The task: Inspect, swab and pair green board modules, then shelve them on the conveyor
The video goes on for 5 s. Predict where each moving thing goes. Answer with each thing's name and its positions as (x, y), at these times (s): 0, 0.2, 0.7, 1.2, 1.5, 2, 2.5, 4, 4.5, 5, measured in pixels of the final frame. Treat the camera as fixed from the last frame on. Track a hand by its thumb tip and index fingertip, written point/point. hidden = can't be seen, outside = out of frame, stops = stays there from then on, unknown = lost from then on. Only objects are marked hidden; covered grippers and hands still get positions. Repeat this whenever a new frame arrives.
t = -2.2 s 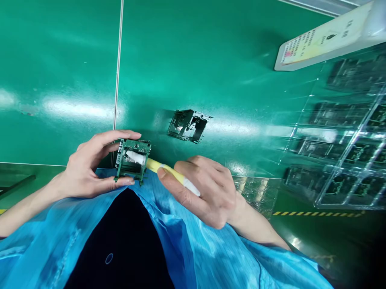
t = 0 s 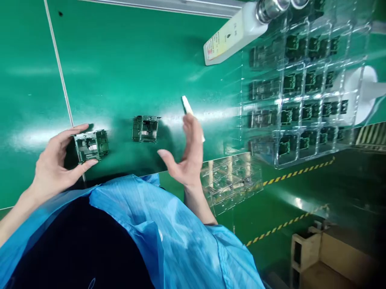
green circuit board module: (92, 146) (94, 144) (90, 151) (87, 158) (85, 160) (72, 166) (80, 162) (82, 162) (62, 143) (42, 123)
green circuit board module: (146, 128) (141, 131) (114, 150) (111, 155) (110, 156) (97, 171) (107, 158) (121, 163) (154, 142) (117, 118)
left hand: (99, 163)/(82, 128) (99, 159)/(85, 126) (96, 163)/(82, 134) (94, 171)/(79, 140) (96, 175)/(77, 142) (89, 185)/(68, 144) (91, 177)/(72, 141) (92, 177)/(65, 138) unknown
right hand: (161, 146)/(190, 114) (138, 145)/(147, 108) (108, 167)/(107, 130) (105, 183)/(104, 136) (105, 187)/(104, 139) (90, 191)/(86, 155) (103, 187)/(104, 140) (113, 186)/(113, 136) (152, 179)/(150, 187) (138, 101)/(126, 109)

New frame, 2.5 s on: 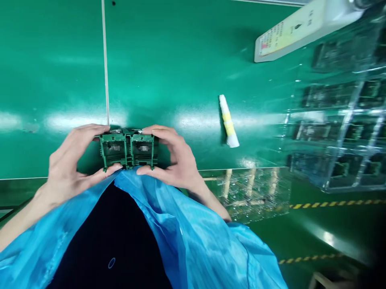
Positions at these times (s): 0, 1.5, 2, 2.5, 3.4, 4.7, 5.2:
white swab stick with yellow tape: (228, 122) (228, 122) (228, 122) (228, 122) (230, 120) (231, 159) (166, 156)
green circuit board module: (114, 149) (122, 151) (107, 129) (93, 108) (115, 131) (125, 134) (131, 144)
green circuit board module: (142, 149) (164, 156) (203, 140) (162, 111) (181, 123) stops
left hand: (120, 165)/(111, 128) (125, 165)/(117, 124) unknown
right hand: (134, 177)/(142, 131) (148, 178)/(168, 128) (195, 178)/(189, 187) (191, 95)/(167, 103) (226, 127)/(240, 118) (227, 160)/(232, 153) (169, 160)/(162, 155)

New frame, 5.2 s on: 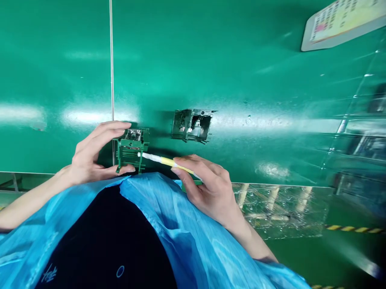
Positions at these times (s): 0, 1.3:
white swab stick with yellow tape: (171, 164) (236, 149)
green circuit board module: (133, 149) (158, 132)
left hand: (131, 169)/(124, 130) (172, 166)/(183, 103)
right hand: (175, 168)/(167, 163) (238, 154)/(239, 154)

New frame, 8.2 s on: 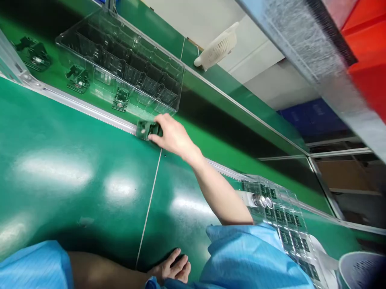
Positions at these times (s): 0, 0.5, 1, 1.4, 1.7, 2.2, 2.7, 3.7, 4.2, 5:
green circuit board module: hidden (117, 233) (117, 233) (117, 233) (117, 233) (117, 233) (116, 234) (144, 232) stops
green circuit board module: (148, 130) (138, 213) (138, 213) (138, 213) (138, 213) (138, 213) (138, 213) (161, 256) (167, 280) (168, 248)
empty clear plastic tray: (124, 64) (127, 60) (264, 180) hidden hidden outside stops
left hand: (185, 272)/(189, 270) (182, 277)/(186, 271) (160, 274)/(169, 267) (153, 281)/(178, 283) outside/(177, 284) (167, 282)/(173, 278) (126, 234)/(115, 212) (148, 279)/(162, 251) (170, 269)/(173, 259) (131, 253)/(139, 239)
right hand: (147, 136)/(147, 123) (157, 111)/(154, 102) (246, 234)/(235, 238) outside outside unknown

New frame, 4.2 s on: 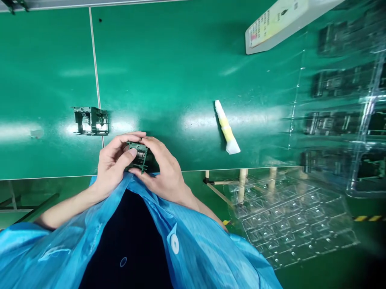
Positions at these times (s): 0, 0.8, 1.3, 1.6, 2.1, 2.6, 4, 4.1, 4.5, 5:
green circuit board module: (91, 121) (91, 121) (94, 118) (95, 119) (104, 133) (105, 141) (110, 149) (111, 149) (111, 148) (113, 146)
green circuit board module: (139, 157) (145, 135) (141, 133) (154, 127) (126, 137) (126, 147) (143, 150) (142, 150) stops
left hand: (137, 146)/(141, 138) (58, 130)/(37, 107) (89, 110)/(92, 104) (92, 135)/(74, 93) (112, 148)/(102, 114) (112, 157)/(107, 121) (120, 171)/(107, 129) (119, 171)/(104, 126) (120, 172)/(103, 126) (121, 161)/(106, 127)
right hand: (129, 166)/(136, 135) (138, 148)/(145, 119) (133, 144)/(142, 115) (144, 137)/(155, 106) (118, 151)/(120, 110) (128, 154)/(121, 121) (137, 165)/(146, 118) (138, 165)/(146, 118) (139, 164)/(142, 121) (144, 161)/(141, 122)

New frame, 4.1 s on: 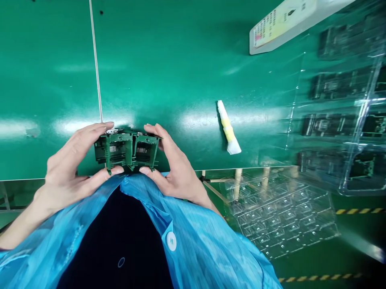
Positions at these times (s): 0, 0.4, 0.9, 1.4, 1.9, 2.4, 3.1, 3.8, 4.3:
white swab stick with yellow tape: (228, 128) (228, 128) (228, 128) (228, 128) (205, 137) (170, 154) (218, 126) stops
green circuit board module: (114, 150) (114, 149) (115, 147) (124, 133) (124, 133) (124, 133) (124, 133) (121, 145) hidden
green circuit board module: (145, 151) (144, 151) (144, 149) (150, 143) (150, 143) (152, 143) (151, 142) (147, 145) (168, 125)
left hand: (121, 172)/(107, 127) (122, 173)/(106, 127) (123, 162)/(108, 127) (121, 166)/(103, 115) (144, 158)/(151, 137) (142, 158)/(151, 138) (117, 168)/(99, 115) (122, 163)/(115, 124) unknown
right hand: (141, 166)/(150, 118) (142, 165)/(146, 122) (147, 162)/(145, 123) (202, 141)/(229, 110) (206, 145)/(209, 138) (184, 156)/(173, 155) (204, 151)/(219, 129) (138, 160)/(148, 124) (173, 149)/(161, 158)

